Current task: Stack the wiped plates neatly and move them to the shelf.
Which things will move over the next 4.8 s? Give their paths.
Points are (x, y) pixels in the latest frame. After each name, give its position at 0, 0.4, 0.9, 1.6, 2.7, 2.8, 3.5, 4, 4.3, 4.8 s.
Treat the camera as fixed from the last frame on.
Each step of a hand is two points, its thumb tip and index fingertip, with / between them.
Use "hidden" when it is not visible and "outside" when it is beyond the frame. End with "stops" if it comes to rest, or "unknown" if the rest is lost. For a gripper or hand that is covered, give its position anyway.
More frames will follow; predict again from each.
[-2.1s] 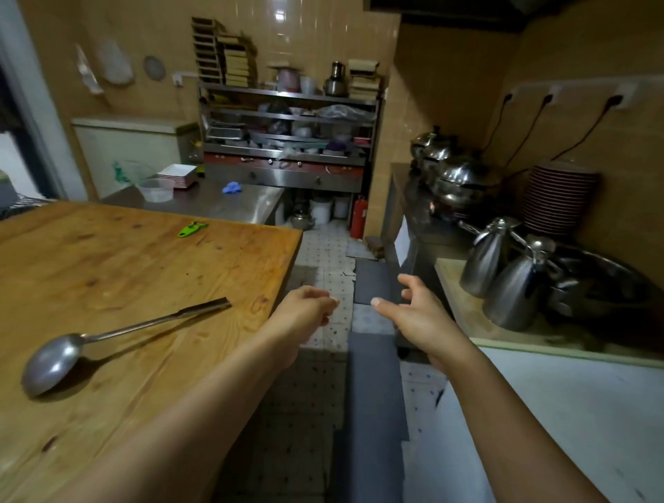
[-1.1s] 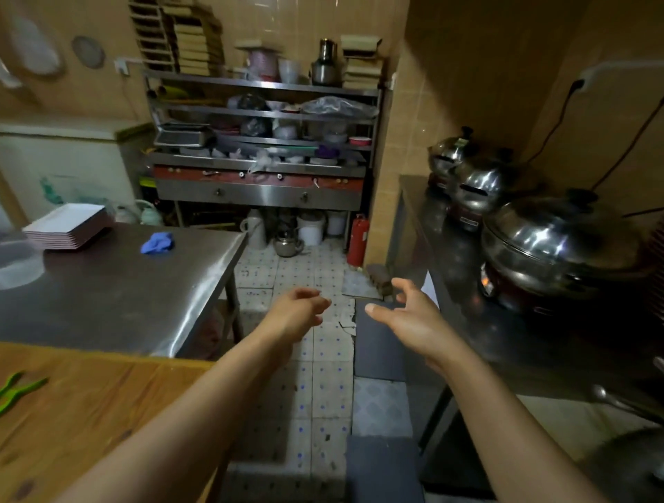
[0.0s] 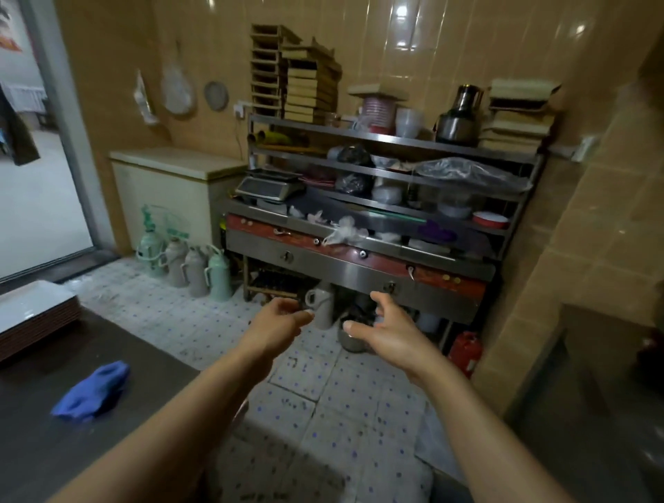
stack of red-rimmed rectangular plates: (31, 316) (31, 316) (31, 316) (31, 316) (31, 316) (31, 316) (19, 316) (9, 289) (14, 253) (87, 225)
left hand: (312, 304)/(302, 299) (272, 251)/(263, 251) (225, 225)/(213, 229) (101, 223)/(86, 231) (38, 291)/(29, 309) (37, 298)/(29, 329) (39, 322)/(33, 331) (30, 294)/(25, 293) (41, 257)/(34, 261) (112, 226)/(105, 230)
right hand: (340, 317)/(368, 286) (295, 249)/(307, 233) (241, 222)/(241, 212) (120, 212)/(107, 204) (27, 281)/outside (23, 289)/outside (19, 305)/outside (7, 286)/outside (6, 251)/outside (71, 226)/(64, 233)

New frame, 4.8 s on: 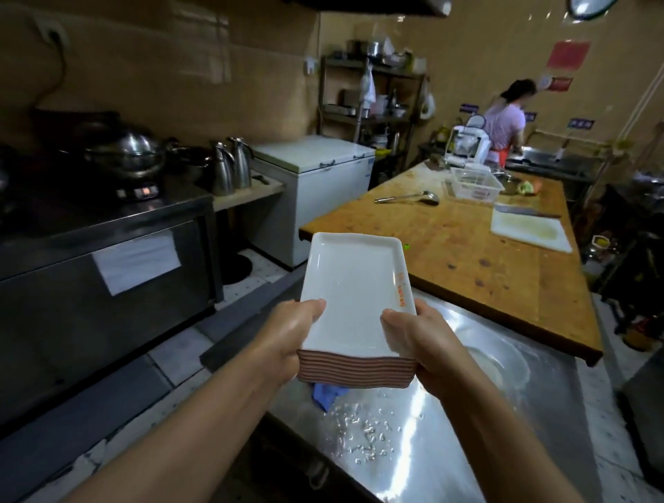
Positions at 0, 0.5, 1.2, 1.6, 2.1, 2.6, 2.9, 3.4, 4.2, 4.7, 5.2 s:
stack of red-rimmed rectangular plates: (356, 306) (177, 245) (162, 182) (191, 165) (244, 154) (297, 141) (319, 138) (351, 133) (389, 129) (400, 124) (405, 120)
left hand: (325, 306)/(334, 308) (145, 246)/(148, 249) (141, 184)/(147, 183) (176, 163)/(179, 163) (232, 151)/(235, 153) (288, 139)/(290, 139) (310, 136)/(311, 136) (343, 130)/(344, 129) (382, 127)/(383, 128) (395, 122)/(396, 122) (401, 118)/(402, 118)
right hand: (382, 319)/(375, 306) (195, 254)/(205, 243) (171, 185)/(179, 183) (196, 165)/(204, 163) (245, 155)/(254, 154) (301, 141)/(306, 142) (321, 137)/(327, 139) (355, 133)/(359, 135) (393, 128)/(395, 130) (405, 123)/(405, 124) (410, 119)/(409, 120)

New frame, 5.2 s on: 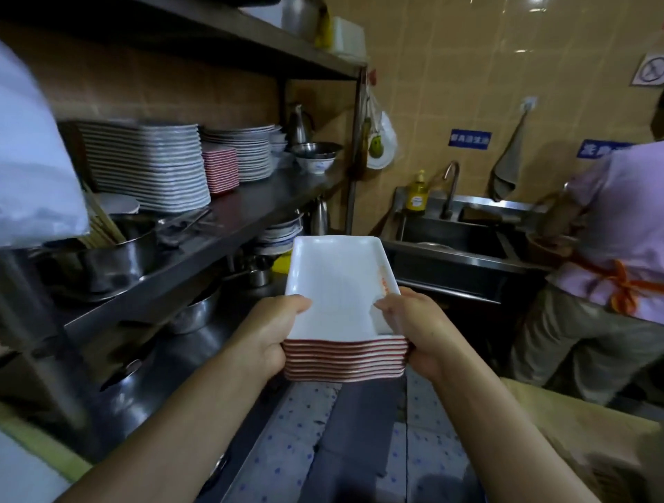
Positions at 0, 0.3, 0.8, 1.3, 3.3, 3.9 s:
stack of red-rimmed rectangular plates: (341, 305) (317, 244) (293, 198) (292, 172) (237, 132) (231, 131)
left hand: (312, 302)/(321, 305) (296, 245)/(301, 246) (277, 198)/(280, 198) (281, 174)/(284, 174) (226, 123)/(234, 129) (238, 147)/(212, 126)
right hand: (374, 303)/(368, 293) (338, 241)/(340, 237) (307, 195)/(305, 194) (302, 169)/(299, 167) (248, 147)/(239, 129) (242, 143)/(241, 128)

